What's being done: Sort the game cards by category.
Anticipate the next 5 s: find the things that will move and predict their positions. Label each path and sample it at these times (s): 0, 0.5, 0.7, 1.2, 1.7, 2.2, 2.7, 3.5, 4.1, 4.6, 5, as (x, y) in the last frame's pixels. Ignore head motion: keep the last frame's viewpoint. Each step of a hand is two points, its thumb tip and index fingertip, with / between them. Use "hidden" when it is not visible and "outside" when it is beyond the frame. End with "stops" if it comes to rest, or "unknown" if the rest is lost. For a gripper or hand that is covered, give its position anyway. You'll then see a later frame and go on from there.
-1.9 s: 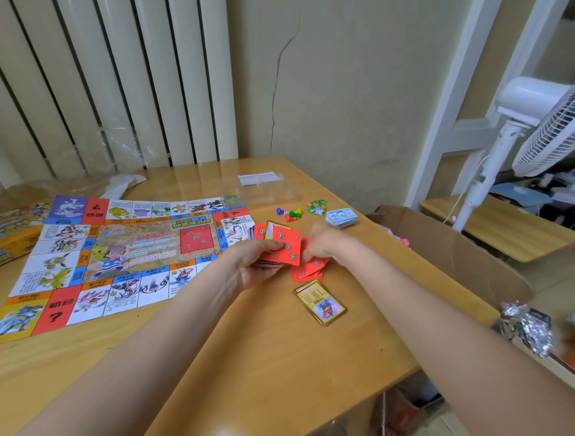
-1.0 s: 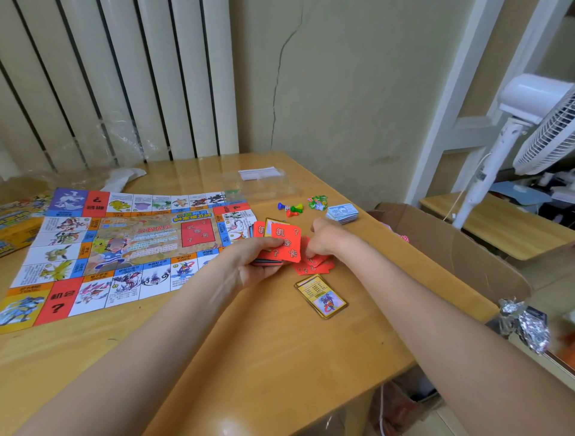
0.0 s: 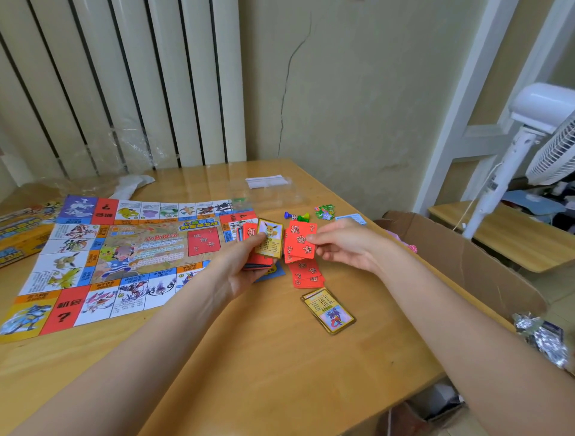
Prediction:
mixed stack of game cards: (258, 249) (254, 246) (270, 259) (277, 261) (266, 241) (282, 255) (256, 247) (244, 218) (240, 241) (204, 237) (209, 239)
small bunch of red cards: (306, 274) (306, 274) (306, 274) (318, 275) (311, 239) (310, 257) (303, 268) stops
red chance card: (300, 240) (311, 253) (311, 269) (318, 274) (310, 230) (310, 255) (303, 267) stops
yellow Eevee card: (269, 238) (263, 237) (282, 251) (288, 253) (277, 226) (293, 243) (265, 235) (253, 206) (249, 232) (212, 227) (220, 228)
left hand: (267, 233)/(266, 235) (265, 234)/(263, 233) (281, 250)/(280, 252) (290, 253)/(288, 255) (275, 224)/(279, 227) (291, 238)/(295, 238) (264, 234)/(265, 236) (254, 205)/(254, 211) (247, 230)/(248, 231) (213, 224)/(215, 227) (221, 226)/(221, 227)
right hand: (305, 242)/(306, 241) (318, 253)/(320, 254) (314, 265)/(324, 259) (307, 264)/(313, 246) (311, 232)/(306, 220) (303, 256)/(289, 241) (305, 265)/(303, 251) (272, 234)/(292, 235) (270, 241)/(277, 229) (225, 260)/(234, 238) (240, 213)/(242, 222)

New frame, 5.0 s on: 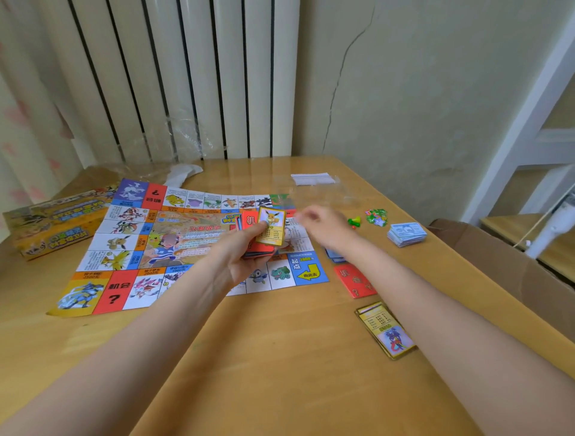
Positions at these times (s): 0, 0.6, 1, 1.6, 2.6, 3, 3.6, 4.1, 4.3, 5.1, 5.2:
mixed stack of game cards: (259, 236) (313, 263) (328, 309) (334, 301) (309, 254) (323, 270) (312, 249) (304, 238) (304, 235) (314, 236) (314, 236)
yellow Eevee card: (271, 227) (355, 269) (391, 333) stops
red chance card: hidden (319, 261) (335, 309) (342, 301) (369, 245) (364, 277) (357, 280) stops
blue card with black creature: hidden hidden hidden hidden (324, 250) (336, 270) (329, 247) (336, 231) (342, 229) (344, 248) (343, 248)
yellow card with pink creature: hidden hidden hidden hidden hidden hidden hidden hidden (314, 229) (326, 231) (325, 231)
left hand: (272, 225)/(271, 226) (324, 262)/(330, 259) (342, 311)/(346, 307) (349, 301)/(355, 296) (319, 245)/(319, 240) (334, 265)/(332, 258) (326, 240)/(324, 238) (319, 232)/(321, 224) (314, 228)/(316, 224) (323, 232)/(324, 232) (323, 233)/(324, 232)
right hand: (293, 213)/(292, 221) (361, 265)/(352, 253) (383, 316)/(385, 308) (377, 313)/(377, 301) (365, 243)/(370, 242) (354, 270)/(372, 270) (332, 239)/(342, 248) (335, 231)/(334, 229) (341, 230)/(343, 230) (341, 245)/(350, 239) (340, 243)/(344, 240)

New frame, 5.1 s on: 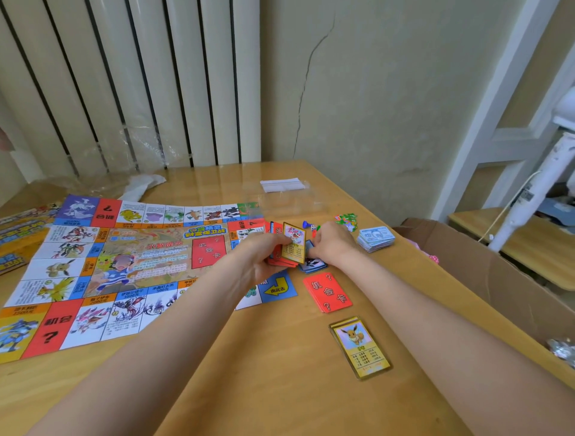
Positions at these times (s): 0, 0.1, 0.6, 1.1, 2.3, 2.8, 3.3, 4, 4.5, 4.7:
mixed stack of game cards: (282, 248) (282, 248) (282, 247) (276, 249) (271, 275) (287, 284) (273, 262) (257, 257) (268, 247) (261, 247)
yellow card with pink creature: (293, 243) (293, 243) (300, 240) (311, 243) (365, 351) stops
red chance card: hidden hidden (282, 240) (284, 242) (341, 249) (331, 293) stops
blue card with yellow creature: hidden hidden hidden (272, 235) (281, 269) (295, 280) (299, 246) (306, 259) stops
few red chance cards: hidden hidden hidden hidden hidden hidden (277, 267) (263, 254) (296, 232) (295, 254)
left hand: (291, 243)/(292, 243) (291, 244)/(291, 243) (289, 240)/(295, 237) (289, 246)/(291, 237) (284, 267)/(287, 261) (297, 278)/(290, 273) (282, 246)/(289, 245) (266, 245)/(272, 244) (275, 240)/(287, 232) (278, 239)/(281, 231)
right hand: (311, 254)/(319, 249) (310, 252)/(315, 250) (297, 235)/(304, 240) (308, 240)/(313, 238) (339, 255)/(344, 258) (326, 289)/(338, 279) (305, 236)/(309, 237) (301, 257)/(302, 241) (300, 226)/(301, 219) (294, 241)/(295, 231)

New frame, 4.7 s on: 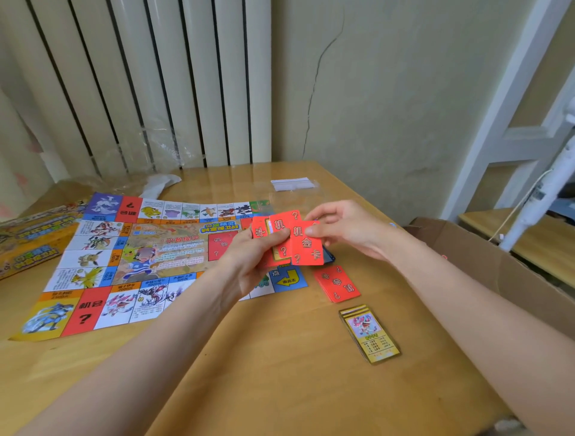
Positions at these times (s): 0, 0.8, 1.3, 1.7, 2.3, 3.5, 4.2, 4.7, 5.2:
mixed stack of game cards: (273, 239) (281, 271) (298, 274) (306, 287) (306, 291) (296, 258) (306, 278) (299, 245) (271, 241)
few red chance cards: (306, 243) (346, 267) (341, 285) (354, 302) (354, 302) (354, 302) hidden hidden hidden
yellow card with pale green creature: hidden (292, 268) (307, 271) (334, 282) (374, 339) stops
few red chance cards: hidden hidden hidden (303, 287) (303, 286) (331, 245) (339, 282) stops
blue card with reddish creature: hidden hidden hidden hidden hidden (307, 268) (313, 282) (322, 233) (316, 249)
yellow card with blue-gray creature: hidden hidden hidden hidden hidden hidden hidden (302, 244) (276, 239)
left hand: (289, 232)/(292, 225) (297, 270)/(301, 261) (310, 274)/(313, 264) (319, 269)/(329, 276) (306, 283)/(324, 279) (310, 256)/(316, 247) (315, 279)/(315, 269) (301, 238)/(314, 237) (277, 238)/(285, 232)
right hand: (305, 234)/(306, 225) (339, 260)/(347, 260) (327, 272)/(338, 259) (336, 273)/(346, 274) (352, 295)/(381, 297) (334, 244)/(333, 241) (330, 278)/(346, 268) (320, 233)/(325, 227) (318, 248)/(326, 247)

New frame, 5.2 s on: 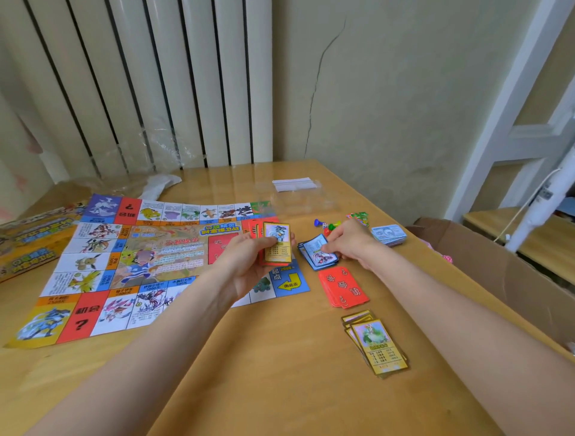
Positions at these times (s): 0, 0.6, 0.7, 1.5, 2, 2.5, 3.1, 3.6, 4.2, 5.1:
mixed stack of game cards: (273, 244) (288, 248) (286, 251) (302, 274) (297, 276) (302, 279) (294, 261) (312, 288) (303, 283) hidden
blue card with reddish creature: (319, 252) (326, 262) stops
yellow card with blue-gray creature: (278, 243) (320, 237) (330, 242) (378, 348) (378, 348) (378, 348) (378, 348) hidden hidden hidden
red chance card: hidden (296, 247) (296, 251) (331, 278) (348, 289) (344, 287) (349, 296) stops
yellow card with green creature: hidden hidden hidden (306, 277) (301, 280) (305, 282) (326, 251) (378, 352) (384, 361) hidden
yellow card with red creature: hidden hidden hidden hidden hidden hidden (300, 262) (325, 290) (377, 324) (382, 352)
red chance card: hidden hidden hidden hidden hidden hidden (284, 248) (304, 279) (305, 287) (345, 265)
left hand: (279, 241)/(287, 234) (292, 246)/(300, 239) (290, 249)/(295, 243) (322, 271)/(326, 265) (307, 275)/(314, 273) (309, 275)/(315, 275) (304, 261)/(315, 257) (326, 288)/(334, 284) (309, 266)/(330, 275) (317, 257)/(319, 258)
right hand: (321, 251)/(329, 249) (320, 232)/(327, 231) (330, 237)/(334, 231) (336, 272)/(346, 282) (344, 279)/(350, 272) (337, 267)/(346, 261) (333, 245)/(331, 233) (370, 339)/(370, 319) (374, 310)/(370, 309) (346, 263)/(353, 264)

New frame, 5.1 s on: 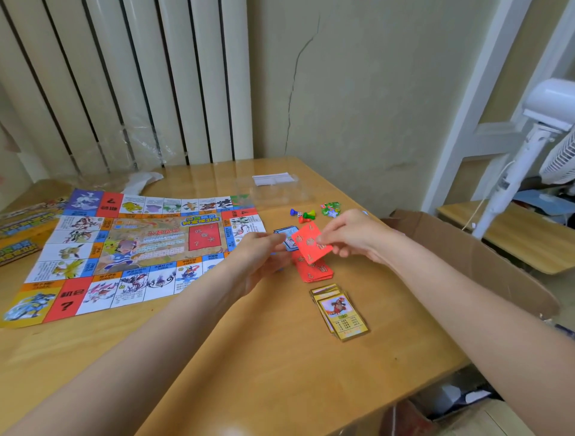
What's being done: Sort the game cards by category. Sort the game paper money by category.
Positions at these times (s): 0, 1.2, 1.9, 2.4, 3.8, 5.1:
red chance card: (311, 243) (311, 265) stops
left hand: (287, 238)/(289, 238) (276, 206)/(276, 223) (288, 249)/(279, 221) (282, 237)/(287, 216) (318, 228)/(318, 216) (346, 218)/(350, 216)
right hand: (314, 243)/(319, 242) (296, 228)/(288, 217) (294, 246)/(276, 225) (301, 252)/(287, 226) (358, 221)/(339, 216) (359, 230)/(353, 220)

